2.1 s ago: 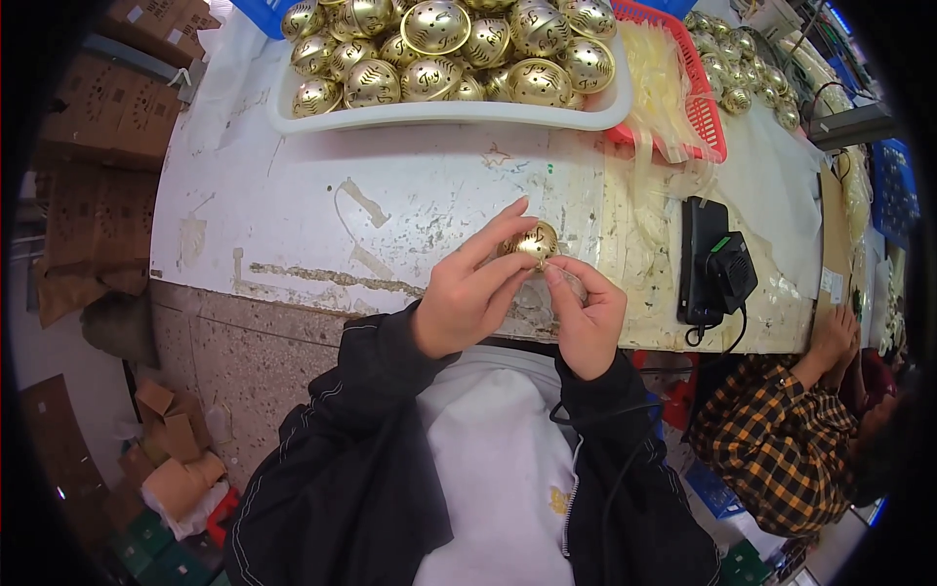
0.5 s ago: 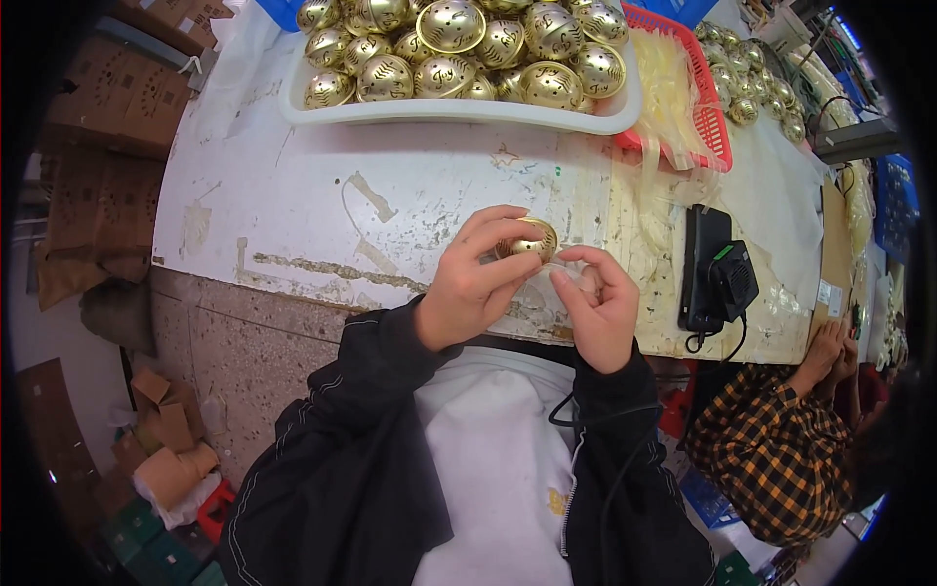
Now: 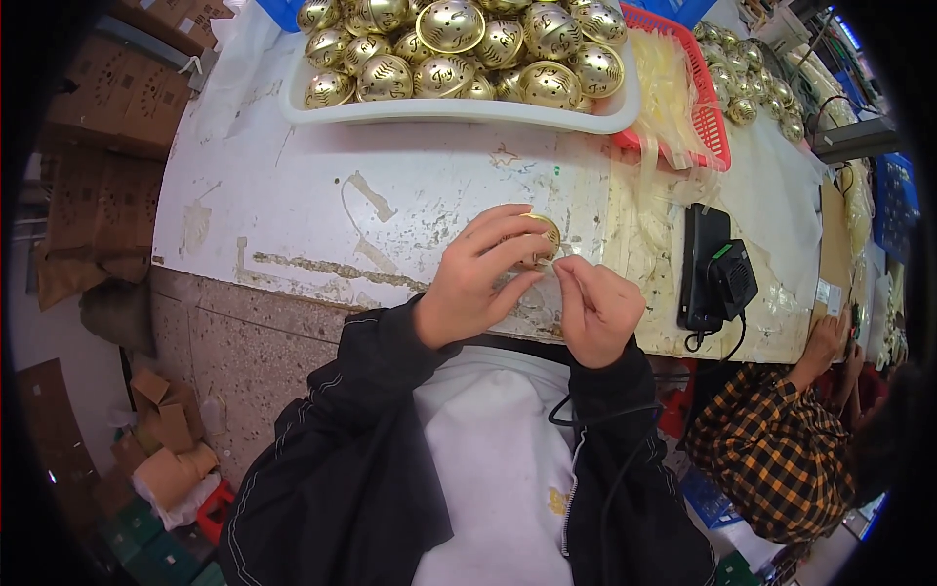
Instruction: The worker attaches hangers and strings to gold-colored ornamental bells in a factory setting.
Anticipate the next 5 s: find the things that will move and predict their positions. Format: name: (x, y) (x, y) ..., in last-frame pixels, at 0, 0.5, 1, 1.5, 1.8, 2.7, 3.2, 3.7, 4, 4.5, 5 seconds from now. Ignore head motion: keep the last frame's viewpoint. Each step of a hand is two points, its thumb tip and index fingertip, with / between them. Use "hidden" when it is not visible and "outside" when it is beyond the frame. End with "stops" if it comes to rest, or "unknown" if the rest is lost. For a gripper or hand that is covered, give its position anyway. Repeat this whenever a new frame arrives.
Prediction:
gold ornamental bell: (533, 240) (534, 241) (540, 242) (548, 251) (547, 244) (530, 275) (521, 291) (520, 268) (579, 257) (539, 266) (563, 360)
sheer cream ribbon: (552, 267) (541, 268) (536, 262) (583, 251) (583, 258) (585, 277) (598, 252) (590, 252) (570, 268) (539, 292) (558, 314)
left hand: (535, 269)/(543, 244) (533, 270)/(548, 229) (521, 258)/(541, 235) (517, 225)/(519, 217) (576, 265)/(576, 176) (559, 280)/(556, 285) (569, 254)/(570, 250) (559, 263)/(565, 261) (530, 257)/(540, 264) (519, 272)/(524, 261) (528, 335)/(564, 323)
right hand: (562, 267)/(563, 262) (550, 265)/(550, 256) (549, 263)/(551, 252) (577, 261)/(584, 232) (541, 258)/(534, 242) (611, 287)/(612, 279) (625, 275)/(637, 220) (618, 262)/(614, 255) (569, 295)/(552, 280) (567, 325)/(562, 311) (567, 307)/(562, 306)

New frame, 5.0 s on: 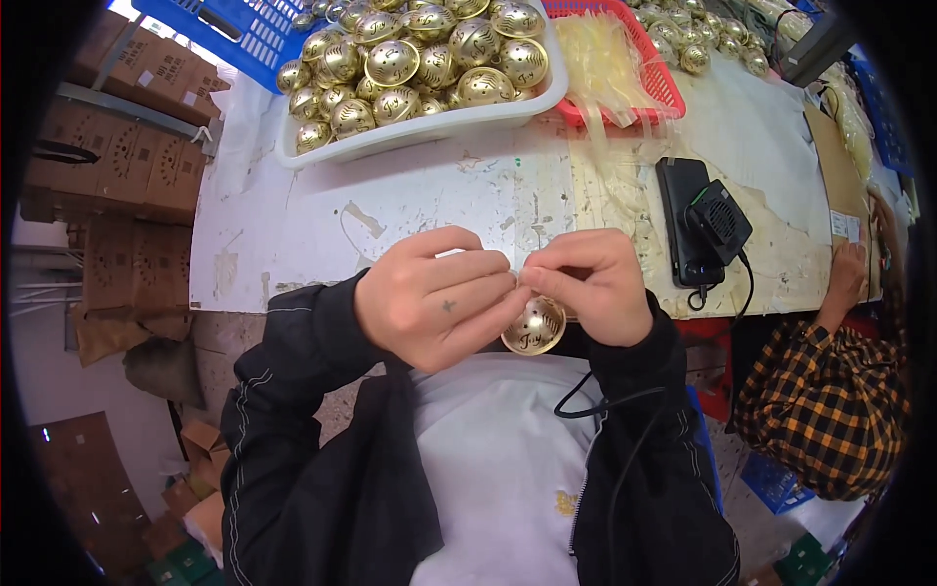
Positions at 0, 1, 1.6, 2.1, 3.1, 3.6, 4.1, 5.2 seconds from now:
gold ornamental bell: (533, 324) (526, 236) (514, 217) (507, 273) (509, 332) (504, 319) (497, 316) (489, 290)
sheer cream ribbon: (518, 280) hidden (518, 261) (517, 287) (512, 283) (495, 293) (496, 313) (492, 296)
left hand: (492, 303)/(517, 283) (487, 213)/(514, 249) (506, 251)/(505, 238) (482, 304)/(507, 297) (478, 303)/(498, 294) (475, 297)/(489, 299) (481, 316)/(491, 331) (471, 302)/(481, 304)
right hand: (529, 274)/(527, 275) (542, 275)/(518, 243) (554, 288)/(535, 271) (528, 294)/(531, 289) (515, 281)/(527, 300) (515, 307)/(504, 288) (508, 327)/(504, 323) (500, 298)/(496, 295)

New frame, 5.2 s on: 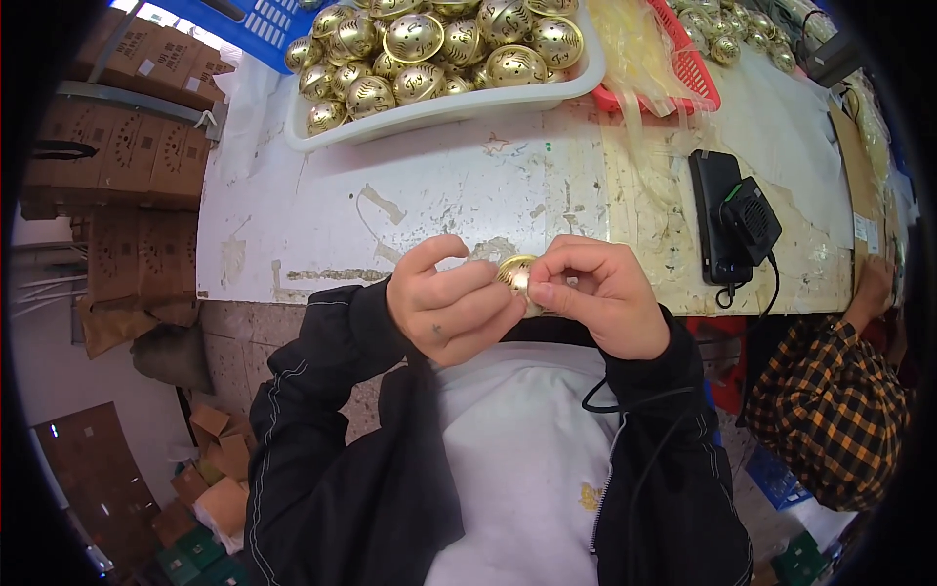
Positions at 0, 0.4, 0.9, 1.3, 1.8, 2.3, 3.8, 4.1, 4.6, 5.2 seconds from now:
gold ornamental bell: (521, 284) (525, 294) (582, 220) (580, 197) (596, 201) (589, 196) (607, 227) (572, 236) (579, 270) (593, 237)
sheer cream ribbon: (524, 292) (528, 291) (556, 276) (564, 222) (566, 226) (565, 230) (601, 250) (593, 256) (579, 277) (586, 260)
left hand: (500, 296)/(512, 300) (500, 272)/(511, 273) (550, 280)/(563, 271) (559, 221)/(579, 205) (554, 235)/(579, 215) (558, 242)/(573, 217) (575, 256)/(605, 248) (567, 255)/(592, 245) (560, 281)/(571, 279) (558, 277)/(580, 284)
right hand: (534, 294)/(529, 291) (532, 309)/(530, 290) (576, 252)/(567, 224) (582, 250)/(591, 225) (577, 278)/(588, 244) (577, 262)/(586, 248) (606, 272)/(608, 265) (592, 285)/(592, 277) (597, 268)/(581, 236) (603, 244)/(601, 230)

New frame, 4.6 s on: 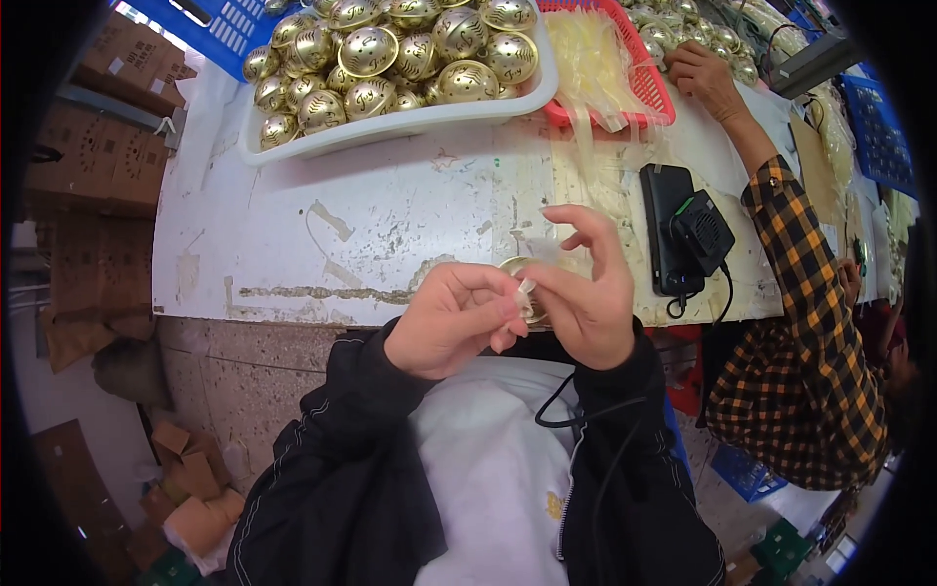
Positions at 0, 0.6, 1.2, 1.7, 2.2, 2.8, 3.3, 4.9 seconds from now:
gold ornamental bell: (524, 289) (542, 256) (551, 256) (518, 281) (550, 326) (538, 311) stops
sheer cream ribbon: (524, 296) (531, 279) (523, 284) (518, 294) (548, 317) (531, 297) (508, 289) (508, 294)
left hand: (504, 300)/(516, 298) (503, 296)/(525, 302) (487, 313)/(500, 328) (489, 304)/(503, 313) (492, 292)/(508, 319) (516, 288)/(507, 294) (502, 290)/(511, 272) (478, 295)/(488, 280)
right hand: (543, 285)/(526, 255) (549, 262)/(546, 248) (552, 259)/(545, 246) (538, 281)/(530, 273) (544, 309)/(534, 304) (520, 308)/(524, 293) (525, 291)/(524, 285) (531, 305)/(530, 296)

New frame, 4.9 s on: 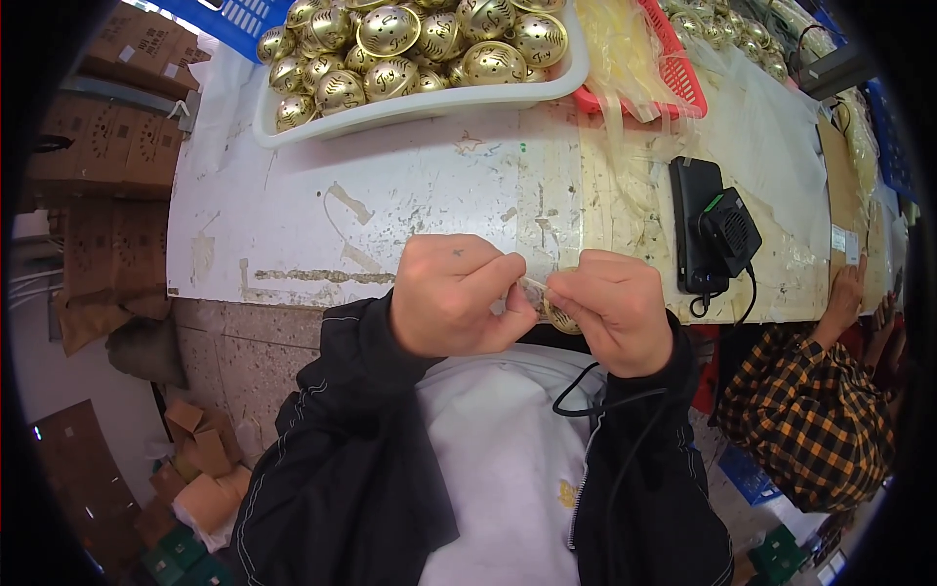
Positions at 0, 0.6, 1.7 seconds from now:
gold ornamental bell: (562, 305) (582, 299) (699, 71)
left hand: (502, 285)/(514, 271) (486, 290)/(493, 292) (387, 272)/(397, 273)
right hand: (556, 298)/(556, 289) (562, 301)/(566, 285) (721, 28)/(716, 12)

